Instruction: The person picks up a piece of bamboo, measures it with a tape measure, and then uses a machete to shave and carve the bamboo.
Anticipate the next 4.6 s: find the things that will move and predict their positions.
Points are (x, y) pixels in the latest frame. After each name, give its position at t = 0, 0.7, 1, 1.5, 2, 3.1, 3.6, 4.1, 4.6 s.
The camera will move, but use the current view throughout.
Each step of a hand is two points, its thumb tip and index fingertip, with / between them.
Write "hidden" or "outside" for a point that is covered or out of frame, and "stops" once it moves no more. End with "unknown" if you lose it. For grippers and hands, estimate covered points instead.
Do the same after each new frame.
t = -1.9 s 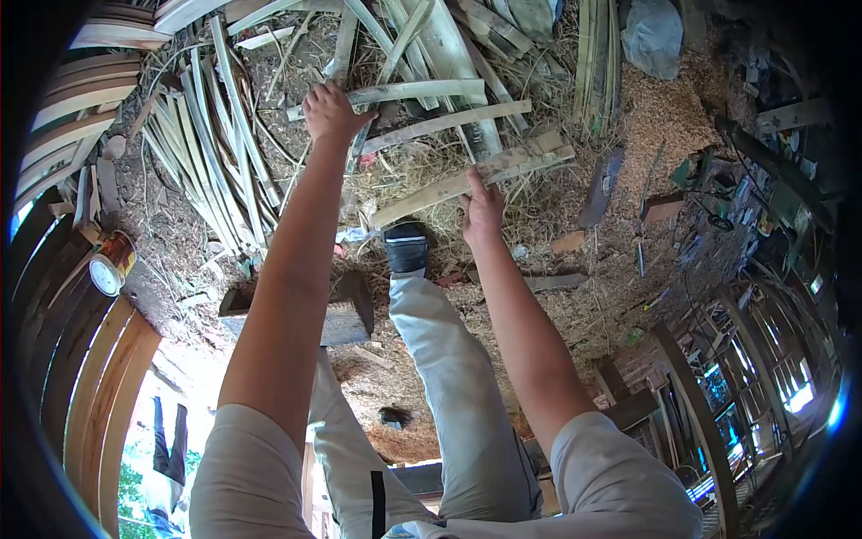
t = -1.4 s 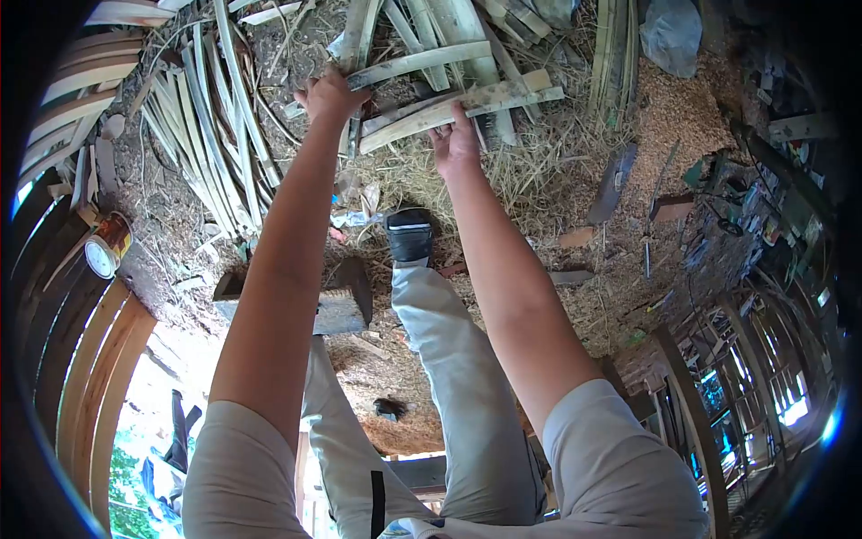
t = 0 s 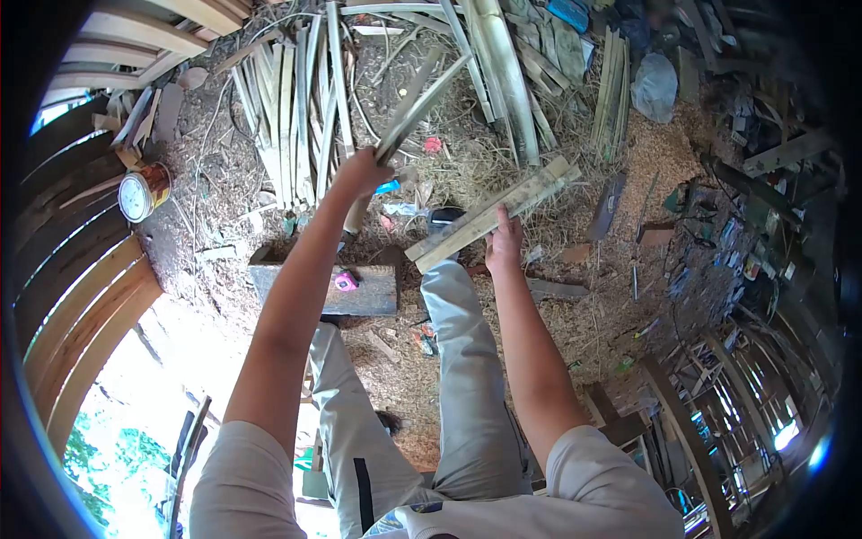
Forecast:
bunch of flat bamboo slats: (493, 213) (398, 213) (322, 217) (229, 236) (216, 243) stops
bunch of long bamboo strips: (401, 128) (294, 213) (243, 237) (180, 260) (191, 284) (199, 250) (184, 262) stops
left hand: (389, 170)/(374, 159) (304, 266)/(294, 255) (254, 277)/(248, 269) (179, 288)/(183, 286) (197, 319)/(203, 320) (200, 273)/(192, 259) (243, 366)/(248, 357) (246, 357)/(244, 343) (245, 391)/(242, 371)
right hand: (501, 205)/(503, 201) (363, 210)/(366, 218) (274, 228)/(280, 229) (193, 251)/(208, 239) (296, 341)/(301, 338) (323, 348)/(327, 338) (297, 358)/(304, 347) (300, 345)/(304, 327) (270, 393)/(266, 381)

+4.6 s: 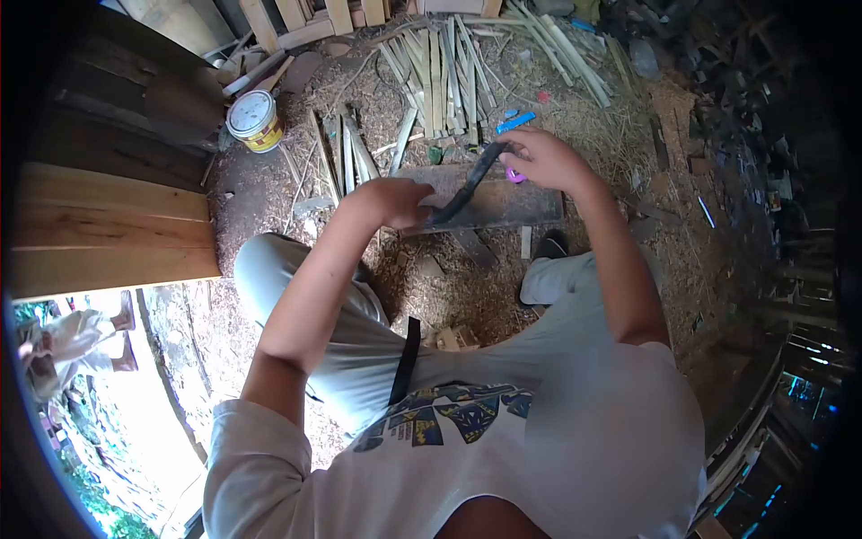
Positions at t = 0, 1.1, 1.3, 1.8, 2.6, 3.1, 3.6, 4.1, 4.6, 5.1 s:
black-handled machete: (470, 185) (471, 183) (477, 181) (484, 179) (503, 107) (464, 111) (476, 147) (475, 154) (467, 167) (463, 173)
left hand: (428, 216)/(425, 193) (343, 48)/(355, 52) (344, 45)/(359, 51) (387, 64)/(400, 70) (448, 76)/(443, 77) (443, 86)/(436, 95) (466, 136)/(453, 140) (464, 112)/(469, 99) (467, 121)/(466, 117) (469, 143)/(470, 138)
right hand: (506, 159)/(501, 138) (427, 214)/(439, 209) (435, 211)/(449, 211) (484, 199)/(486, 196) (534, 169)/(505, 173) (476, 162)/(469, 158) (466, 162)/(469, 160) (466, 173)/(469, 180) (464, 174)/(466, 178) (461, 167)/(463, 162)

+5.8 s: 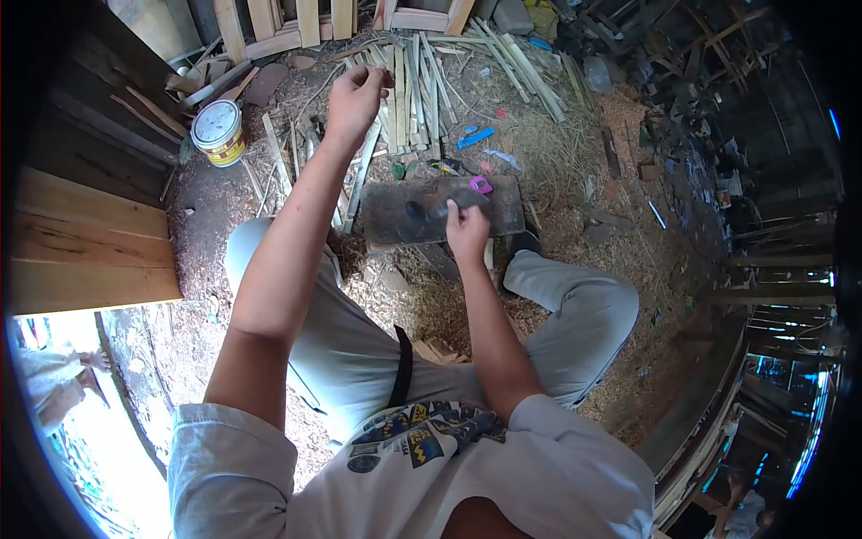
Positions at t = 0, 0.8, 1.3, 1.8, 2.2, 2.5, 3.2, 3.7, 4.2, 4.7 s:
black-handled machete: (447, 206) (466, 207) (467, 211) (478, 205) (460, 214) (495, 207) (484, 197) (465, 206) (455, 207) (477, 187)
right hand: (453, 202)/(456, 206) (469, 203)/(477, 212) (469, 204)/(475, 206) (492, 185)/(495, 182) (470, 197)/(476, 205) (507, 184)/(509, 197) (501, 177)/(504, 192) (476, 197)/(480, 206) (454, 201)/(465, 209) (487, 173)/(492, 179)

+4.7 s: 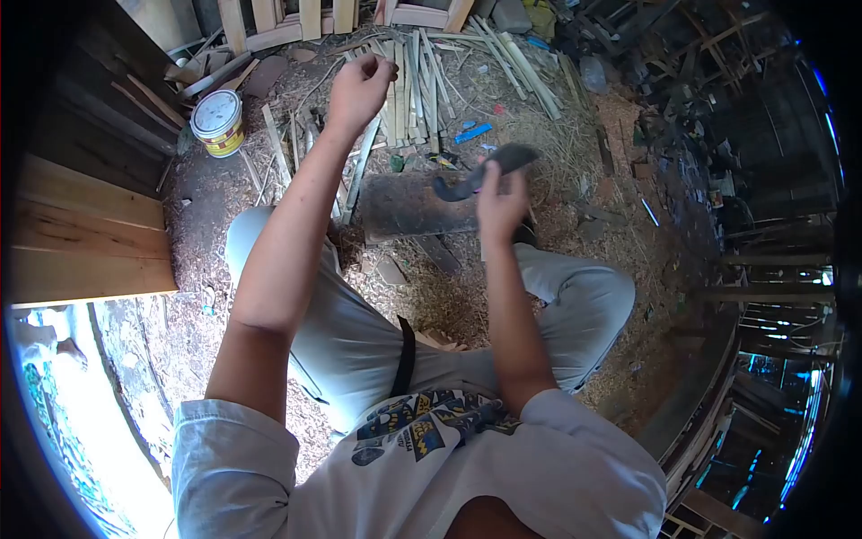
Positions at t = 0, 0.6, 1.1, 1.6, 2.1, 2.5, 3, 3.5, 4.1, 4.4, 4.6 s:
black-handled machete: (481, 175) (512, 183) (547, 182) (518, 159) (507, 197) (500, 220) (502, 206) (501, 196) stops
left hand: (390, 62)/(392, 72) (456, 145)/(441, 135) (471, 232)/(472, 210) (490, 222)/(475, 206) (488, 168)/(473, 156) (484, 158)/(468, 149) (466, 131)/(448, 126) (379, 71)/(365, 62) (304, 45)/(300, 50) (310, 47)/(304, 54) (299, 50)/(295, 62)
right hand: (491, 162)/(495, 168) (537, 166)/(535, 186) (586, 164)/(584, 170) (502, 186)/(494, 194) (503, 210)/(495, 211) (490, 245)/(493, 249) (492, 239)/(503, 231) (483, 235)/(499, 225) (392, 211)/(391, 201) (348, 218)/(348, 210) (343, 219)/(341, 210)

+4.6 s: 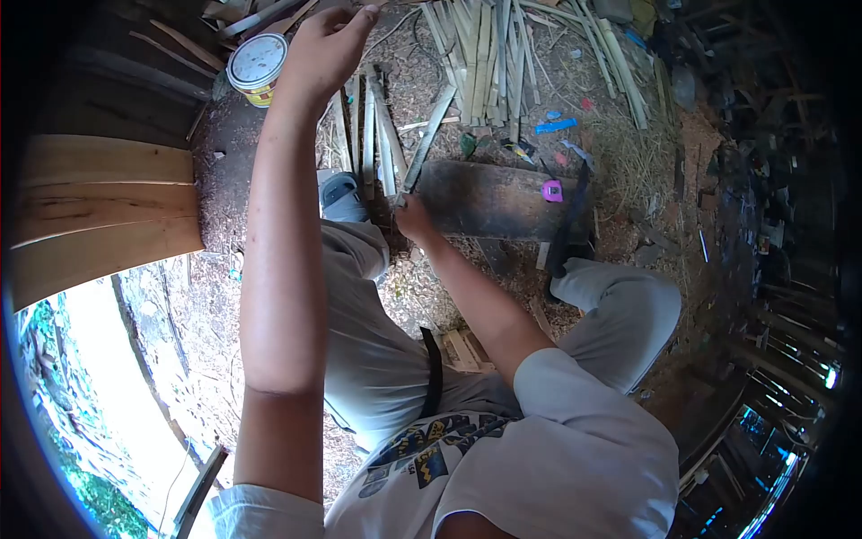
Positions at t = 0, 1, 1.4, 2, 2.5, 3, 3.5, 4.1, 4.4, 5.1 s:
short flat bamboo piece: (391, 135) (391, 135) (388, 131) (393, 125) (439, 138) (589, 245) (604, 200) (568, 211) (574, 205) (563, 182)
left hand: (373, 11)/(364, 24) outside/(357, 4) outside/(360, 0) (373, 10)/(360, 25) (422, 35)/(409, 41) (611, 209)/(596, 188) (639, 243)/(651, 228) (620, 186)/(620, 169) (621, 190)/(623, 180) (599, 167)/(591, 163)
right hand: (400, 208)/(399, 196) (382, 200)/(377, 188) (388, 198)/(383, 189) (394, 181)/(391, 170) (457, 173)/(452, 167) (609, 250)/(599, 259) (618, 195)/(620, 214) (656, 198)/(648, 206) (661, 212)/(653, 215) (548, 199)/(553, 185)

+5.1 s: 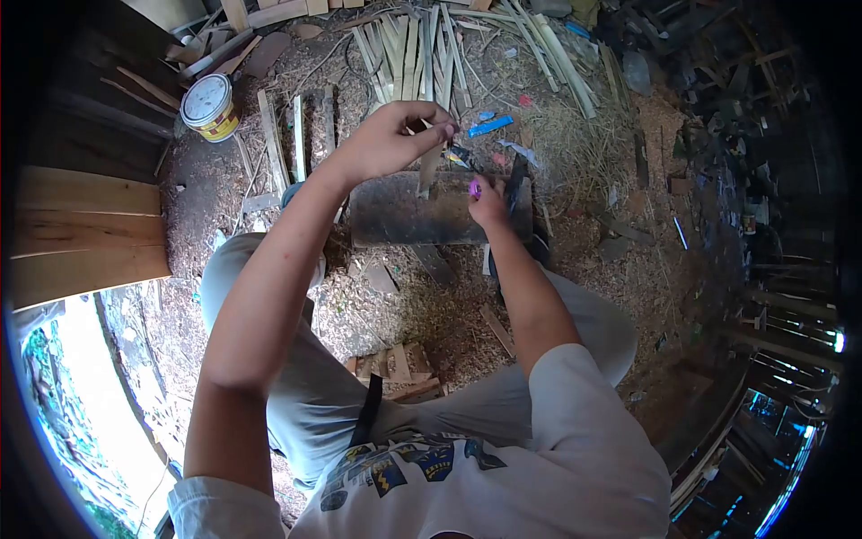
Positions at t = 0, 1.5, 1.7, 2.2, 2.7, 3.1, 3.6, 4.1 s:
pink tape measure: (475, 189) (561, 122) (543, 116) (541, 120) (541, 127) (530, 125) (532, 126) (507, 146)
short flat bamboo piece: (431, 162) (491, 167) (501, 149) (497, 150) (492, 135) (484, 160) (495, 177) (484, 186)
left hand: (450, 133)/(450, 133) (518, 114)/(515, 99) (522, 104)/(520, 94) (522, 91)/(523, 82) (501, 88)/(503, 79) (506, 99)/(508, 89) (508, 111)/(507, 102) (487, 125)/(490, 119)
right hand: (472, 196)/(476, 181) (563, 126)/(589, 125) (540, 120)/(572, 120) (536, 124)/(572, 97) (531, 131)/(566, 105) (524, 131)/(552, 106) (533, 131)/(557, 117) (505, 153)/(531, 137)

